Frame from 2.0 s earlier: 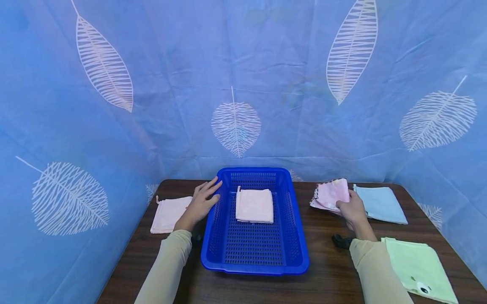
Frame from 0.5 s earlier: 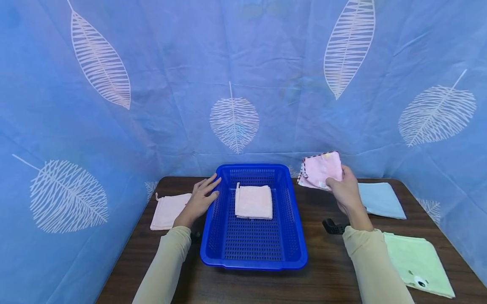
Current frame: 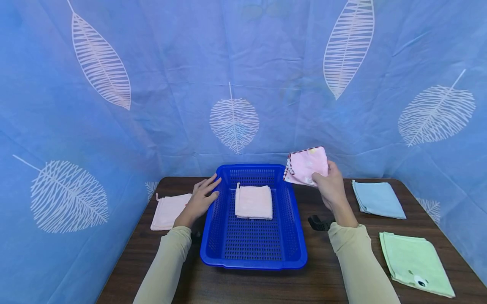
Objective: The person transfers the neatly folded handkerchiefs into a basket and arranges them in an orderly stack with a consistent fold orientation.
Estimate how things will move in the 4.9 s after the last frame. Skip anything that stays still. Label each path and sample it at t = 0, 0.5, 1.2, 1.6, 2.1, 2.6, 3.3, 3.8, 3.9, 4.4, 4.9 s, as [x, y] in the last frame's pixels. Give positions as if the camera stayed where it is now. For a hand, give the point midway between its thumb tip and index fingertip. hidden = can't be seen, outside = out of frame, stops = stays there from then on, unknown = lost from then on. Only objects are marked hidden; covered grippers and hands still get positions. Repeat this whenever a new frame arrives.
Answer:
pink handkerchief with striped edging: [307, 166] [293, 166] [282, 166] [277, 166] [269, 167] [261, 168] [256, 173] [255, 180] [255, 180] [253, 185] [249, 188]
right hand: [323, 168] [310, 166] [298, 167] [293, 167] [285, 167] [275, 169] [271, 172] [271, 177] [270, 178] [268, 182] [264, 185]

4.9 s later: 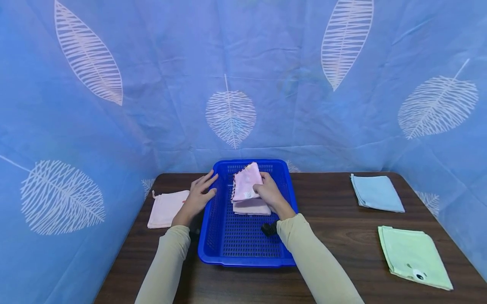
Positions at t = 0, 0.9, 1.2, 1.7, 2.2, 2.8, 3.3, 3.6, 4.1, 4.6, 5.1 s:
pink handkerchief with striped edging: [247, 184] [250, 190] stops
right hand: [262, 181] [265, 183] [268, 182] [264, 188] [262, 187] [253, 180] [247, 176] [251, 173] [259, 166] [269, 164] unknown

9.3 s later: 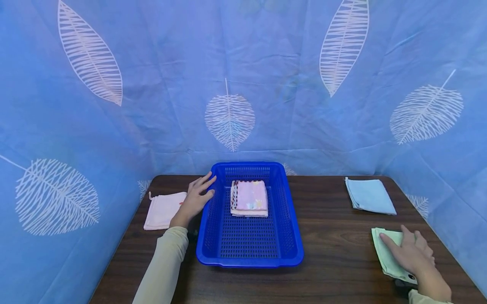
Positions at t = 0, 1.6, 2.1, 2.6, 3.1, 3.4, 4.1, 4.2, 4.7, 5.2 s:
green handkerchief with cartoon eye: [393, 257] hidden hidden [398, 248] [394, 240] [393, 233] [386, 216] [382, 212] [371, 199] [357, 187]

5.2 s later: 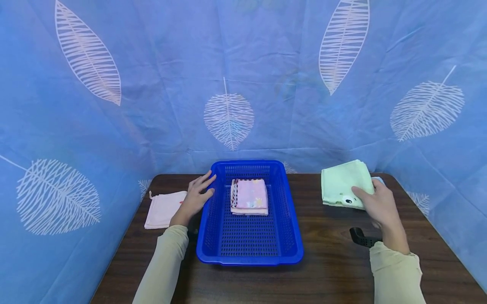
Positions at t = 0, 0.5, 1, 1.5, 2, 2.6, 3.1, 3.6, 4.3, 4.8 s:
green handkerchief with cartoon eye: [346, 184] [330, 177] [315, 174] [304, 171] [293, 168] [282, 168] [272, 167] [266, 167] [256, 164] [250, 171]
right hand: [364, 181] [349, 173] [333, 171] [320, 167] [310, 165] [296, 165] [286, 166] [281, 166] [271, 164] [265, 169]

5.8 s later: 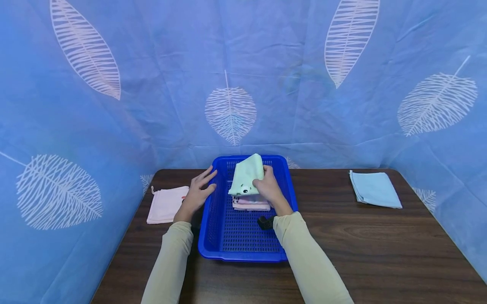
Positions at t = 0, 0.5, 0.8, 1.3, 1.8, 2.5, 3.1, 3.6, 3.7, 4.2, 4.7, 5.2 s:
green handkerchief with cartoon eye: [247, 177] [246, 183] [247, 185] [249, 187] stops
right hand: [264, 173] [262, 177] [265, 179] [268, 178] [267, 181] [264, 173] [264, 162] [273, 158] [275, 158] [287, 157] [301, 158] [316, 163]

